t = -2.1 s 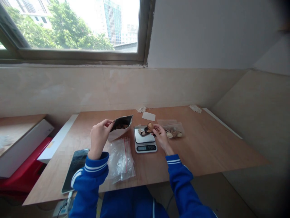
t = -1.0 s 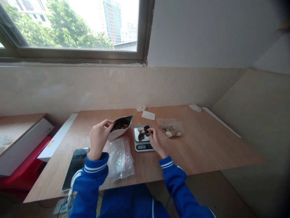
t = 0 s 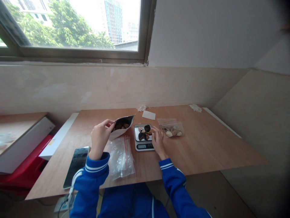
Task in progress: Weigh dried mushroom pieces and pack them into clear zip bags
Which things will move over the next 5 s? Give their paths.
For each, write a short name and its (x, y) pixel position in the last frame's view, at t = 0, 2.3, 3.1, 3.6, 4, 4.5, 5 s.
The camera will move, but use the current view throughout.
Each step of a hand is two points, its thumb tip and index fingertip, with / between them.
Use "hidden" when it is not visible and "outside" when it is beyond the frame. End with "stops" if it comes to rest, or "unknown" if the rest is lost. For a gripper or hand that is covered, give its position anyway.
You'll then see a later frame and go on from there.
brown kraft paper pouch: (121, 128) (128, 127) (128, 127) (128, 127) (127, 128) stops
left hand: (115, 123)/(114, 125) (123, 130)/(123, 131) (122, 130)/(123, 130) (122, 130)/(122, 131) (125, 132)/(125, 132) (123, 133)/(124, 133) (120, 132)/(120, 131)

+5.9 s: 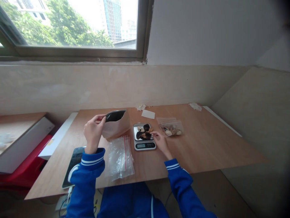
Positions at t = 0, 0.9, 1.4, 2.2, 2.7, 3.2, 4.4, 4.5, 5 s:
clear zip bag with red seal: (121, 157) (121, 157) (121, 154) (122, 154) (120, 152) (119, 152) (119, 152) (120, 152) (117, 156)
oblong dark dried mushroom piece: hidden hidden hidden (142, 136) (142, 136) (142, 136) (142, 134) (147, 134) (161, 136)
tan and brown dried mushroom piece: (151, 130) (151, 130) (152, 129) (162, 143) (162, 143) (162, 143) (162, 143) (162, 143) (160, 139)
left hand: (106, 117)/(106, 117) (125, 150)/(122, 153) (128, 156)/(122, 158) (125, 154)/(124, 156) (128, 152)/(128, 156) (124, 151)/(122, 157) (123, 151)/(121, 158) (123, 152)/(121, 158) (127, 154)/(127, 159)
right hand: (153, 135)/(150, 134) (155, 131)/(154, 130) (157, 131)/(157, 132) (137, 151)/(139, 158) (128, 149)/(127, 151) (145, 140)/(144, 136) (138, 135)/(137, 135) (143, 133)/(143, 133) (160, 141)/(161, 137)

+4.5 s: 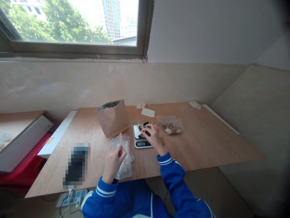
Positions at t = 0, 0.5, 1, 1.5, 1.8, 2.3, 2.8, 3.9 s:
brown kraft paper pouch: (113, 119) (113, 119) (113, 119) (116, 121) (120, 127) (124, 127) (124, 126) (112, 117)
oblong dark dried mushroom piece: (147, 133) (161, 135) stops
tan and brown dried mushroom piece: (162, 140) (160, 137) (158, 134) (142, 131) stops
left hand: (123, 150)/(121, 156) (127, 152)/(127, 157) (101, 107)/(96, 101) (106, 116)/(105, 111) (113, 127)/(112, 123) (116, 130)/(117, 129) (116, 131)/(118, 128) (105, 128)/(101, 125)
right hand: (144, 131)/(143, 132) (160, 139)/(161, 135) (158, 136)/(155, 132) (145, 129)/(142, 129) (159, 117)/(160, 130) (128, 137)/(124, 145) (122, 136)/(121, 135) (152, 140)/(148, 143)

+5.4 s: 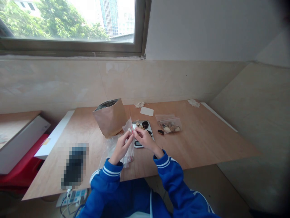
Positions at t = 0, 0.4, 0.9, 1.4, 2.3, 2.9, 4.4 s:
tan and brown dried mushroom piece: (140, 130) (140, 130) (140, 130) (140, 130) (142, 135) (135, 121) hidden
left hand: (133, 136)/(131, 141) (120, 129)/(119, 136) (125, 130)/(125, 133) (124, 129)/(127, 130) (123, 129)/(125, 131) (127, 130)/(129, 129) (125, 130)/(127, 130)
right hand: (133, 132)/(136, 137) (144, 125)/(145, 130) (147, 135)/(145, 135) (140, 121)/(137, 121) (138, 138)/(140, 134) (130, 119)/(134, 120) (130, 122)/(132, 125)

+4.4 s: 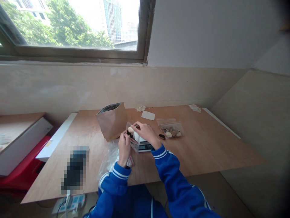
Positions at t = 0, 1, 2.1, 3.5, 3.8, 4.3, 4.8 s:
clear zip bag with red seal: (133, 137) (133, 137) (136, 142) (136, 140) (131, 141) stops
left hand: (127, 134)/(129, 133) (124, 138)/(124, 134) (119, 135)/(121, 136) (124, 137)/(123, 135) (128, 137)/(129, 136) (125, 135)/(127, 136) (125, 135)/(125, 135)
right hand: (132, 125)/(133, 128) (141, 136)/(136, 135) (154, 134)/(148, 134) (148, 132)/(149, 126) (130, 136)/(129, 136) (131, 134)/(132, 137) (131, 134)/(133, 136)

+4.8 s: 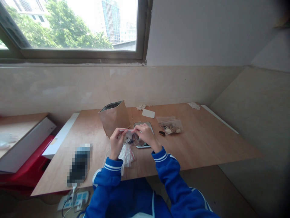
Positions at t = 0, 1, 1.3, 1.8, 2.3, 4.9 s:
brown kraft paper pouch: (115, 117) (115, 117) (115, 117) (115, 117) (115, 117) (125, 127)
clear zip bag with red seal: (133, 137) (130, 136) (130, 135) (176, 132) (180, 134) (180, 134)
oblong dark dried mushroom piece: (162, 133) (162, 133) (162, 133) (162, 133) (161, 132) (147, 129)
left hand: (126, 131)/(127, 131) (120, 129)/(122, 131) (116, 130)/(122, 133) (117, 129)/(122, 130) (103, 102)/(102, 98) (125, 130)/(125, 127)
right hand: (132, 130)/(134, 133) (138, 130)/(138, 132) (143, 128)/(142, 131) (186, 119)/(183, 126) (162, 133)/(160, 132) unknown

